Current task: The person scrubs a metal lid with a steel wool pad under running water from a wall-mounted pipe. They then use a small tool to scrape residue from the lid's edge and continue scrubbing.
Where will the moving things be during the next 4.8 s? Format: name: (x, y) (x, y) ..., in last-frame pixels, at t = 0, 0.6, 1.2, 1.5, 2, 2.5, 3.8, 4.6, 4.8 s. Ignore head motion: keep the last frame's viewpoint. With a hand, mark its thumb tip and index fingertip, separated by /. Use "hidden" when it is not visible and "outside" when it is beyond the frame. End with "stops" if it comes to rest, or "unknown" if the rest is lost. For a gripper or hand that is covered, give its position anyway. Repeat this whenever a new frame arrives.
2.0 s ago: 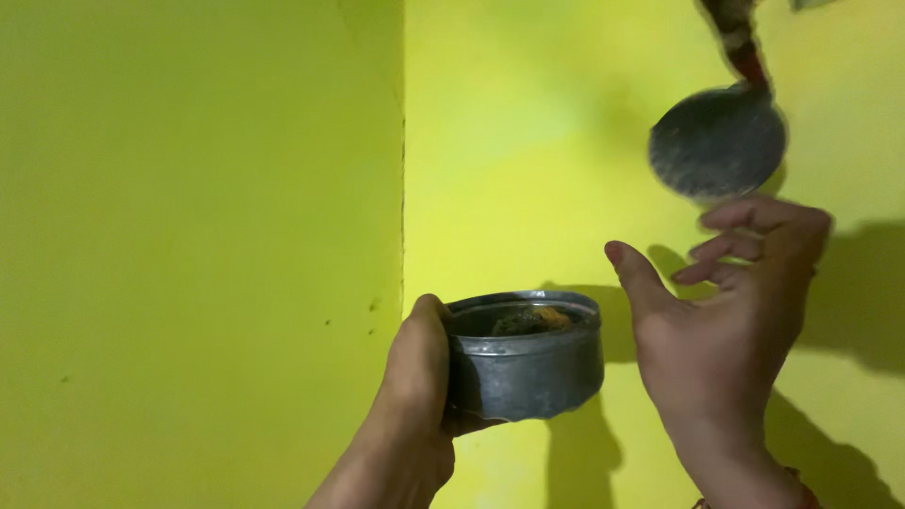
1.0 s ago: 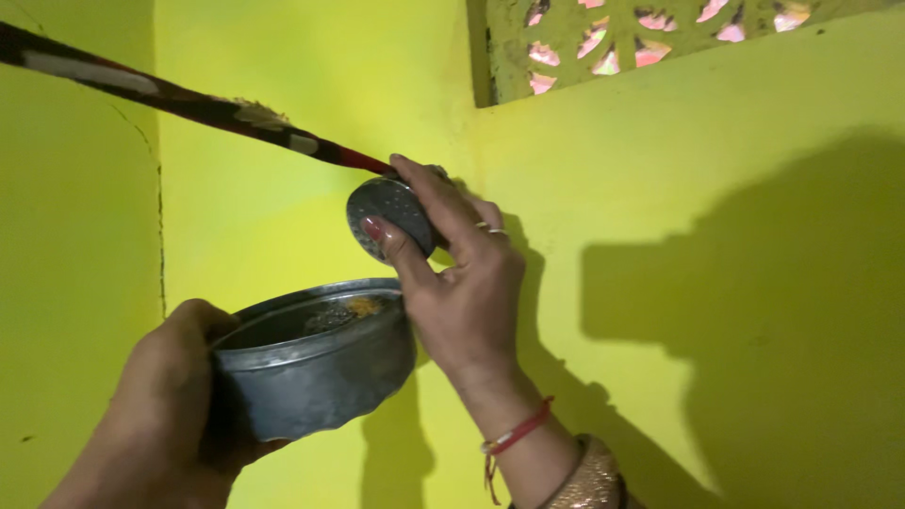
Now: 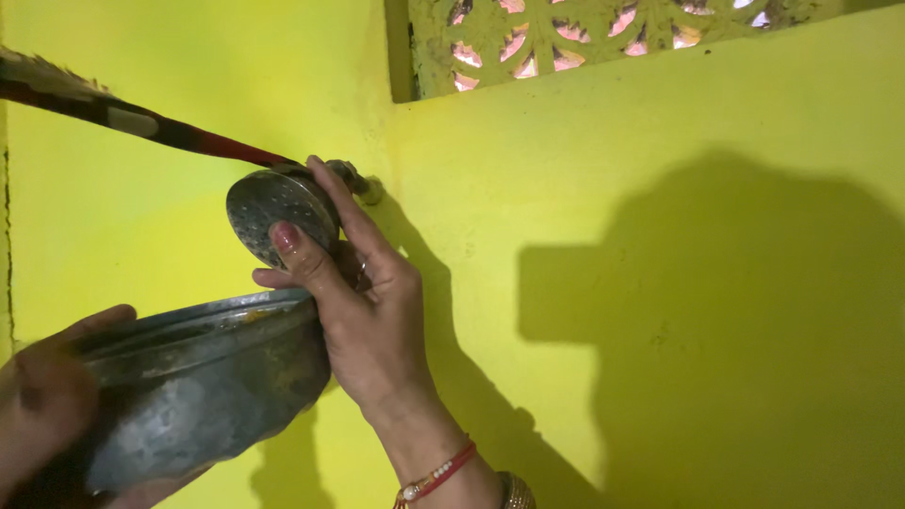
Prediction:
round metal bowl: (198, 389) (179, 381) (206, 423) (255, 433) (248, 415) (247, 415) (237, 431) (236, 411) (228, 423)
steel wool and fibre scrubber: (247, 317) (225, 347) (227, 374) (228, 391) (230, 415) (229, 411) hidden (315, 293) (294, 335)
left hand: (146, 390)/(118, 308) (260, 424)/(117, 302) (313, 460)/(121, 343) (332, 460)/(178, 375) (288, 394)/(190, 346) (313, 425)/(184, 341) (323, 443)/(147, 369) (334, 432)/(172, 375) (338, 434)/(184, 382)
right hand: (286, 231)/(310, 165) (282, 264)/(324, 252) (213, 425)/(217, 366) (280, 417)/(275, 404) (297, 394)/(266, 344) (276, 444)/(187, 393) (206, 416)/(253, 401) (324, 336)/(309, 234) (317, 381)/(263, 283)

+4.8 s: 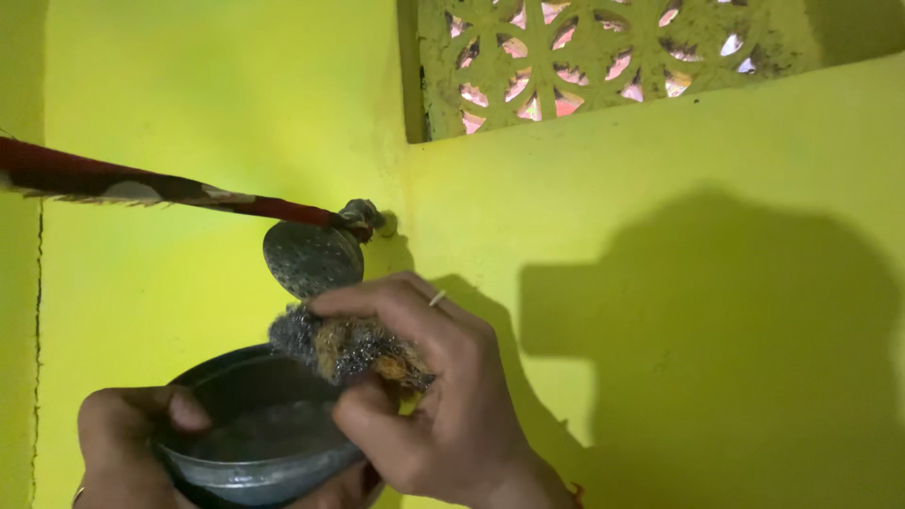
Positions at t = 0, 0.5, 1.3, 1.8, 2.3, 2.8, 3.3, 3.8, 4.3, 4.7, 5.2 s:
round metal bowl: (263, 427) (408, 385) (575, 58) (574, 55) (549, 79) stops
steel wool and fibre scrubber: (346, 348) (500, 208) (734, 18) (770, 5) (722, 72) (500, 241) (166, 282) (187, 280) (229, 290) (232, 300) (209, 287)
left hand: (365, 439)/(230, 388) (448, 451)/(335, 367) (674, 38)/(468, 28) (634, 29)/(478, 6) (572, 175)/(517, 115) (356, 300)/(307, 285) (282, 310)/(210, 275) (204, 326)/(211, 293) (237, 350)/(220, 299) (262, 325)/(170, 298) (243, 315)/(178, 300)
right hand: (365, 388)/(322, 302) (526, 271)/(511, 182) (716, 44)/outside (735, 38)/outside (686, 95)/(743, 19) (481, 265)/(508, 201) (228, 335)/(178, 306) (229, 370)/(189, 303) (286, 368)/(254, 334) (346, 255)/(329, 264) (315, 204)/(267, 228)

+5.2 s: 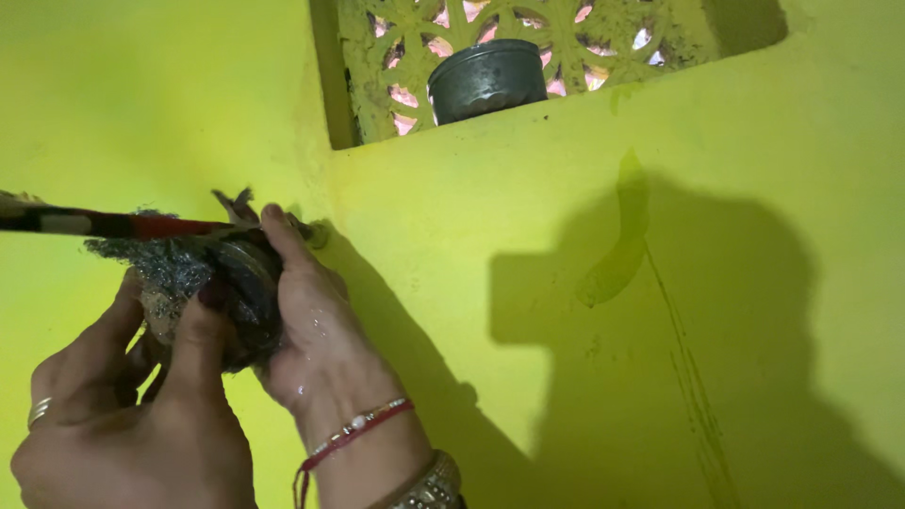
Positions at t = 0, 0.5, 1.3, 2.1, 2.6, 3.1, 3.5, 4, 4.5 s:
steel wool and fibre scrubber: (172, 290) (160, 282) (215, 316) (207, 317) (138, 306) (187, 303) (236, 302) (171, 304) (154, 306)
left hand: (209, 314)/(141, 305) (192, 289)/(135, 274) (246, 312)/(187, 325) (242, 327)/(200, 321) (181, 318)/(146, 312) (237, 327)/(190, 332) (247, 292)/(198, 292) (224, 314)/(181, 325) (219, 293)/(171, 312)
right hand: (275, 208)/(227, 234) (280, 221)/(220, 225) (280, 222)/(236, 246) (278, 228)/(232, 252) (281, 227)/(243, 253) (281, 227)/(242, 255) (281, 223)/(213, 237) (281, 215)/(206, 223) (277, 225)/(207, 231)

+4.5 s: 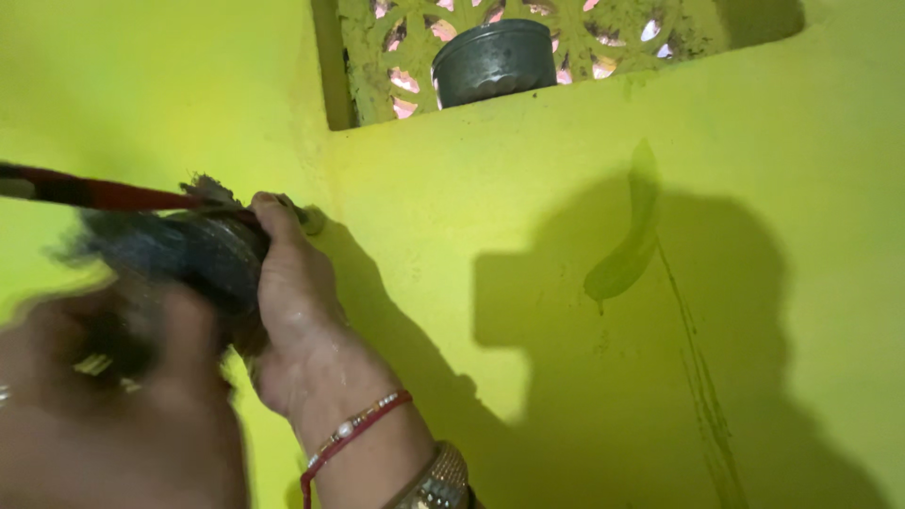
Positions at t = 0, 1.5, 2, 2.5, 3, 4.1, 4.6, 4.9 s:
steel wool and fibre scrubber: (130, 283) (140, 284) (86, 262) (150, 301) (229, 249) (153, 298) (116, 281) (196, 288)
left hand: (203, 271)/(150, 290) (198, 317)/(161, 321) (159, 288)/(120, 286) (190, 317)/(167, 321) (241, 290)/(215, 274) (179, 307)/(141, 331) (174, 272)/(120, 289) (191, 295)/(175, 312)
right hand: (270, 202)/(195, 207) (268, 200)/(193, 226) (253, 195)/(201, 216) (256, 197)/(180, 218) (255, 189)/(191, 214) (248, 185)/(164, 209) (249, 195)/(193, 216) (250, 188)/(142, 210)

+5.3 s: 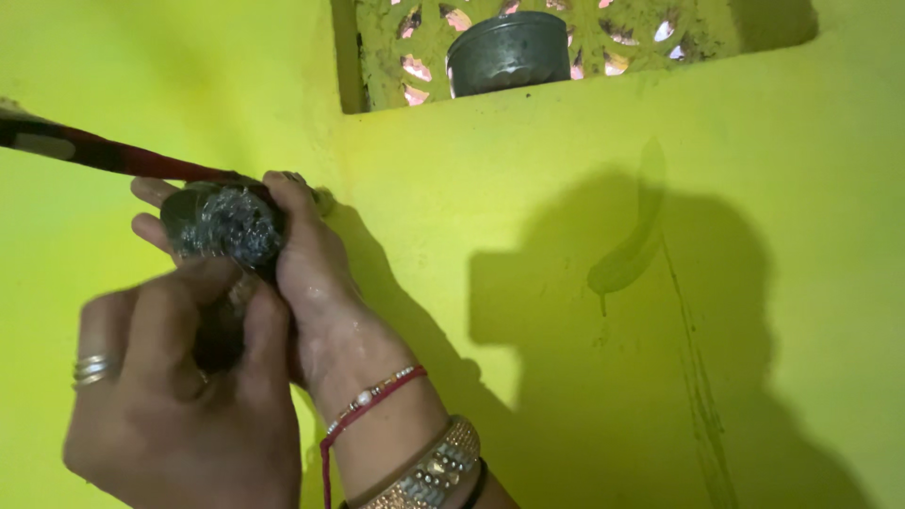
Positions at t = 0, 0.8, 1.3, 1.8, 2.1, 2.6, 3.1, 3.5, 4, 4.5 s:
steel wool and fibre scrubber: (231, 254) (198, 289) (170, 291) (143, 263) (178, 282) (140, 240) (143, 243) (177, 269) (184, 293) (211, 301)
left hand: (226, 280)/(213, 284) (215, 297)/(180, 308) (218, 288)/(175, 310) (207, 296)/(161, 310) (221, 295)/(171, 302) (191, 281)/(156, 286) (184, 274)/(162, 284) (220, 288)/(188, 279) (210, 291)/(180, 308) (216, 320)/(205, 332)
right hand: (281, 177)/(165, 190) (276, 180)/(196, 197) (275, 191)/(207, 211) (282, 195)/(221, 214) (276, 190)/(203, 211) (278, 182)/(215, 199) (277, 180)/(201, 198) (280, 184)/(197, 200) (289, 181)/(181, 202) (266, 302)/(243, 294)

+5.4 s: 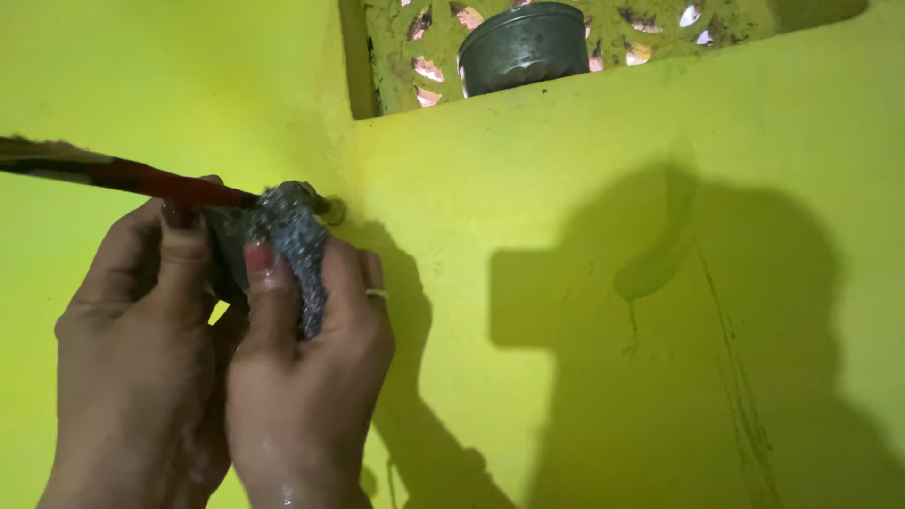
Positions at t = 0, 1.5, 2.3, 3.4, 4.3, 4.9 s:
steel wool and fibre scrubber: (293, 247) (306, 319) (299, 238) (222, 285) (219, 239) (149, 242)
left hand: (173, 215)/(211, 214) (285, 192)/(310, 243) (252, 231)/(251, 227) (256, 289)/(217, 219) (220, 274)/(190, 245) (201, 247)/(177, 259)
right hand: (268, 241)/(277, 239) (312, 245)/(323, 225) (305, 245)/(308, 221) (278, 277)/(249, 269) (314, 175)/(213, 184) (311, 181)/(222, 198)

